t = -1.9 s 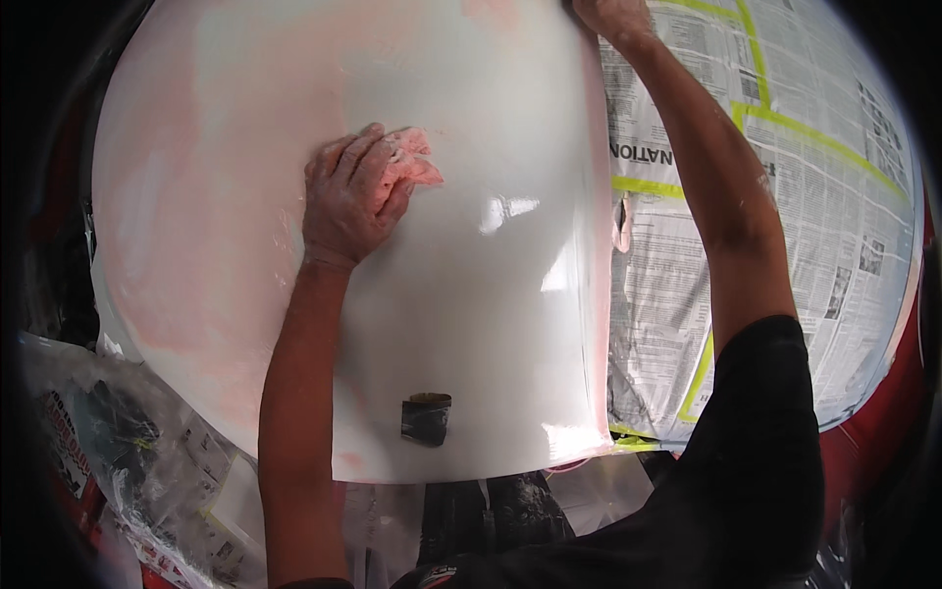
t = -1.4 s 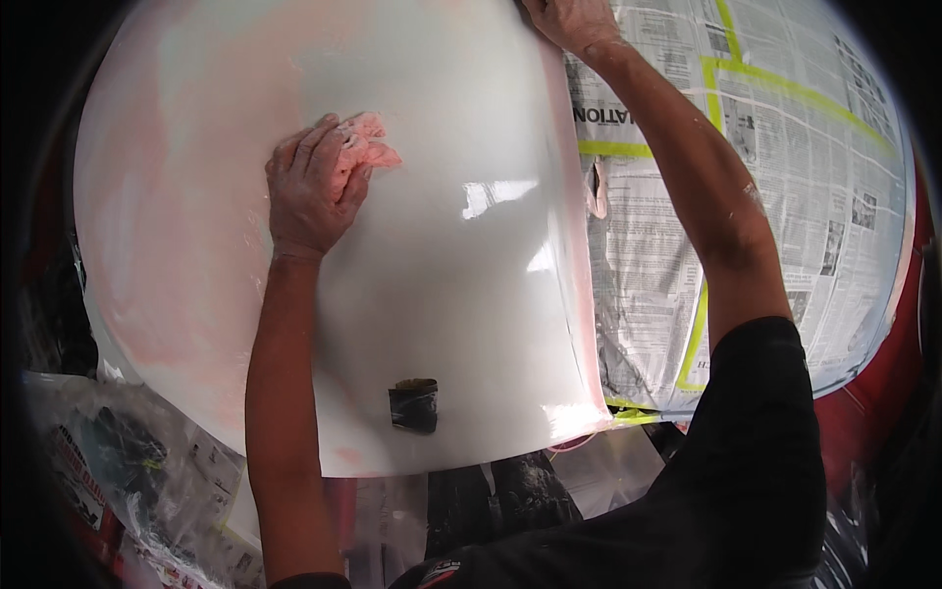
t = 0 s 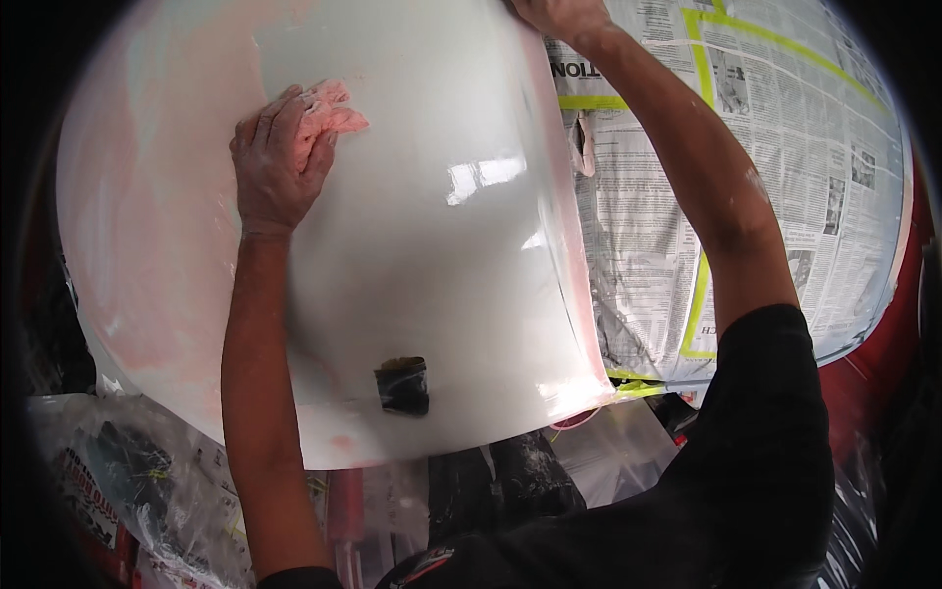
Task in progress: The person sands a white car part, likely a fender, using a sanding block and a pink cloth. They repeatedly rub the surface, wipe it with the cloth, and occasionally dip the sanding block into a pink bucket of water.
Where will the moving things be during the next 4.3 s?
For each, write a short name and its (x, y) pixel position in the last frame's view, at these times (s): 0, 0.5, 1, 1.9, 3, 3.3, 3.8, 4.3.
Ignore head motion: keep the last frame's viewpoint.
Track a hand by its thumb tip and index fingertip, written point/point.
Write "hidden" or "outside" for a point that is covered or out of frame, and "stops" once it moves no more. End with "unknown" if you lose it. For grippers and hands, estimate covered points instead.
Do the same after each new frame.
pink cloth: (324, 116) (306, 103) (410, 243) (532, 402) (438, 436) stops
pale green sanding block: hidden (576, 274) (627, 396) (623, 415) (573, 419) (566, 431) (573, 427) (577, 416)
black folded sandpaper: (402, 386) (402, 386) (402, 386) (402, 386) (401, 391) (482, 406) (527, 419) (487, 417)
black folded sandpaper: (511, 7) (560, 270) (614, 398) (612, 419) (563, 421) (556, 436) (563, 432) (569, 423)
left hand: (325, 130)/(307, 95) (312, 99)/(300, 82) (551, 143)/(544, 114) (528, 417)/(533, 400) (389, 384)/(372, 382) (472, 417)/(451, 397) (522, 430)/(512, 410) (474, 429)/(463, 413)
right hand: outside (572, 298)/(572, 271) (614, 413)/(627, 393) (615, 426)/(627, 406) (572, 425)/(575, 396) (562, 442)/(567, 412) (568, 442)/(578, 415) (575, 429)/(583, 401)

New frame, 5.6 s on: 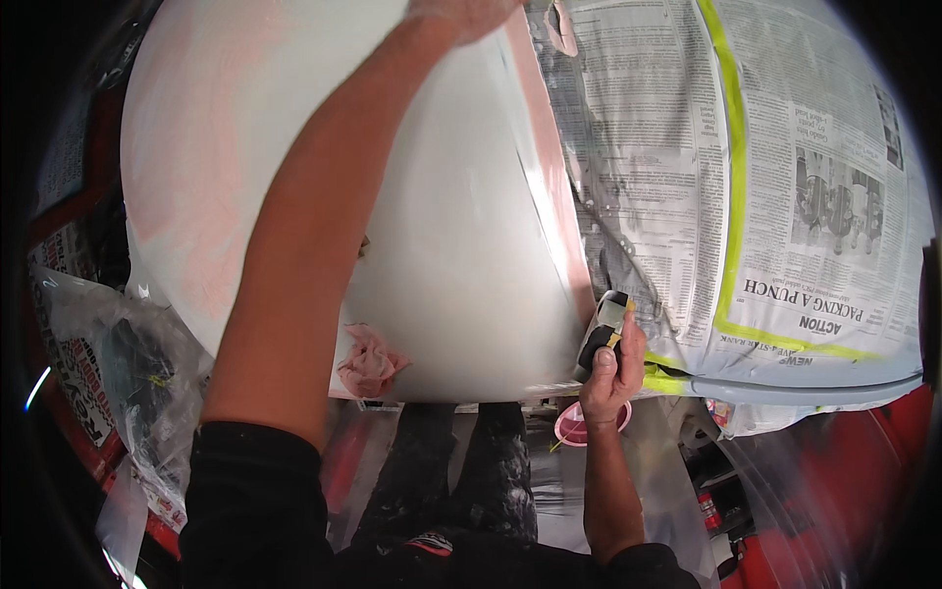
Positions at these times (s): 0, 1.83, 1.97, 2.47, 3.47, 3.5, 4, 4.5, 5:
pale green sanding block: (606, 327) (563, 295) (563, 269) (520, 95) outside outside outside outside outside
black folded sandpaper: (593, 345) (545, 292) (544, 266) (500, 102) outside outside outside outside outside
left hand: outside (342, 224)/(322, 191) (308, 190)/(290, 160) (301, 45)/(282, 22) (319, 22)/outside stops
right hand: (604, 350)/(629, 308) (554, 314)/(568, 281) (555, 291)/(569, 256) (519, 128)/(526, 88) outside outside outside outside outside

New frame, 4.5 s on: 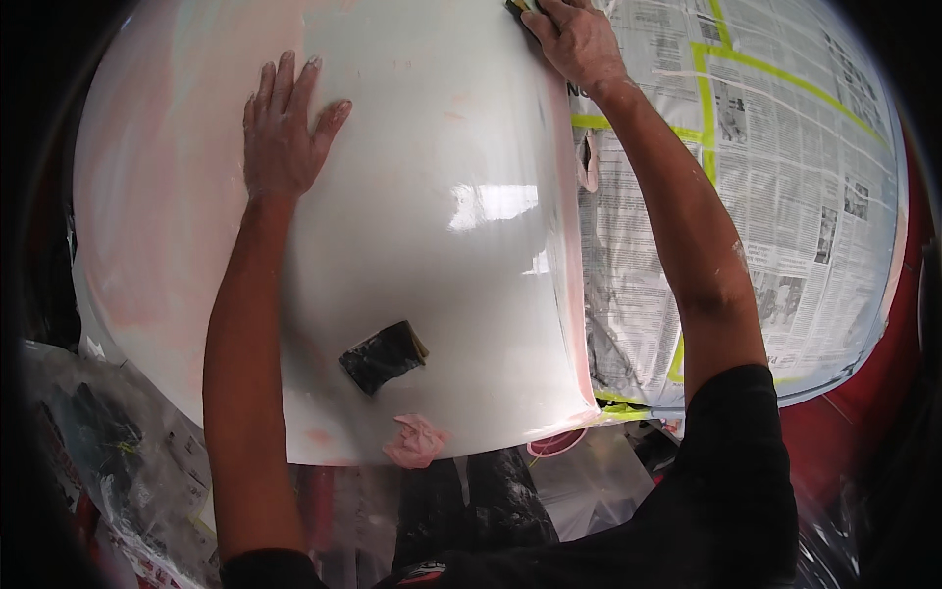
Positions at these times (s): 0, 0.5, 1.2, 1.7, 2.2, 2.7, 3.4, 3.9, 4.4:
pale green sanding block: (530, 6) (554, 24) (547, 56) (522, 82) (528, 84) (523, 58) hidden hidden (520, 32)
black folded sandpaper: (515, 10) (539, 32) (529, 65) (503, 88) (510, 90) (507, 64) (518, 23) (522, 33) (508, 36)
right hand: (532, 16)/(537, 10) (553, 38)/(550, 8) (539, 74)/(542, 42) (514, 102)/(524, 66) (524, 86)/(532, 54) (519, 72)/(524, 39) (514, 6)/outside (530, 23)/(536, 14) (521, 53)/(527, 30)

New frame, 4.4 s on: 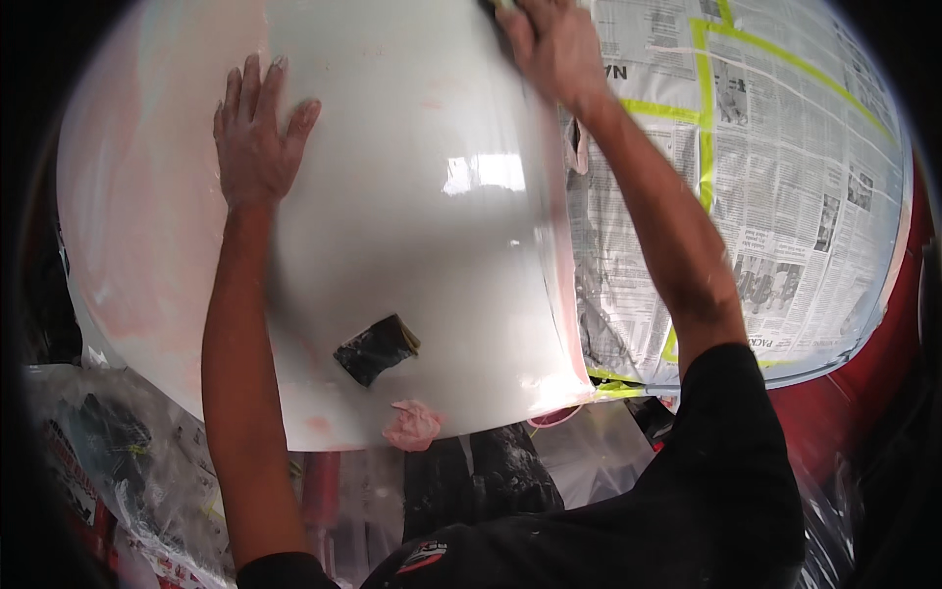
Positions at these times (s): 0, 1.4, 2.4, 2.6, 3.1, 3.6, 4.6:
pale green sanding block: (505, 9) (497, 23) (524, 145) hidden hidden hidden (495, 9)
black folded sandpaper: (492, 13) (482, 29) (506, 151) (506, 89) outside outside (478, 16)
right hand: (506, 32)/(513, 7) (500, 38)/(508, 2) (521, 170)/(527, 126) outside outside outside (495, 20)/outside

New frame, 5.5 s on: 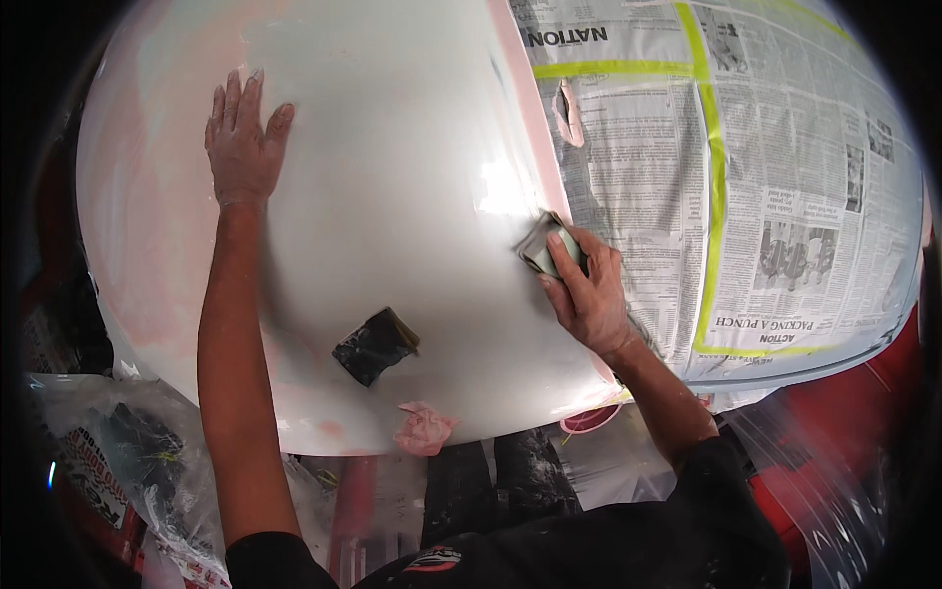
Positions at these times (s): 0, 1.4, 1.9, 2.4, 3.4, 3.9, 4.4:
pale green sanding block: (548, 249) (622, 425) (627, 435) (628, 439) (615, 442) (601, 452) (610, 451)
black folded sandpaper: (375, 346) (375, 346) (375, 346) (375, 346) (375, 346) (289, 300) (597, 432)
black folded sandpaper: (530, 247) (612, 428) (620, 440) (623, 442) (618, 447) (616, 449) (625, 453)
left hand: (290, 107)/(258, 71) (587, 349)/(574, 297) (590, 392)/(582, 347) (571, 403)/(574, 362) (316, 351)/(277, 346) (240, 277)/(218, 282) (561, 407)/(551, 401)
right hand: (546, 279)/(552, 234) (612, 436)/(632, 415) (618, 447)/(636, 427) (621, 449)/(637, 429) (627, 438)/(622, 421) (610, 443)/(607, 427) (617, 448)/(614, 435)

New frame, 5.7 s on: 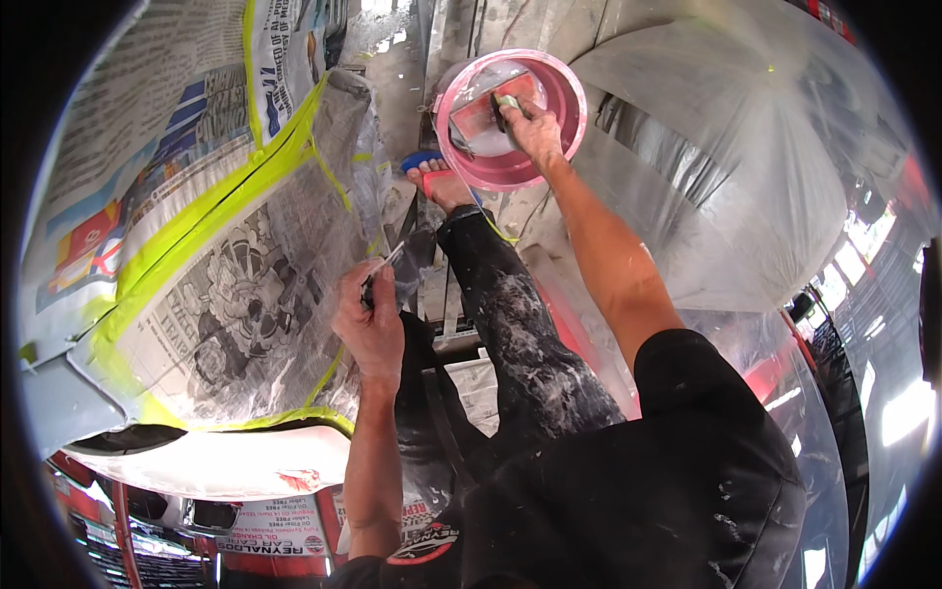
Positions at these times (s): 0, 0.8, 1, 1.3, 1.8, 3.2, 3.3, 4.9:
pale green sanding block: (509, 107) (492, 173) (472, 195) (462, 208) (480, 206) (524, 92) (525, 89) (106, 442)
black folded sandpaper: (378, 275) (433, 185) (423, 188) (435, 193) (470, 173) hidden hidden (110, 420)
left hand: (382, 273)/(376, 265) (432, 191)/(426, 185) (437, 187)/(439, 178) (431, 205)/(446, 193) (460, 197)/(450, 181) (236, 492)/(216, 463) (224, 484)/(203, 462) (173, 459)/(165, 462)
right hand: (502, 107)/(518, 98) (495, 184)/(492, 138) (478, 214)/(473, 163) (467, 231)/(464, 181) (488, 193)/(499, 150) (508, 89)/(504, 74) (507, 97)/(501, 80) (113, 434)/(107, 448)

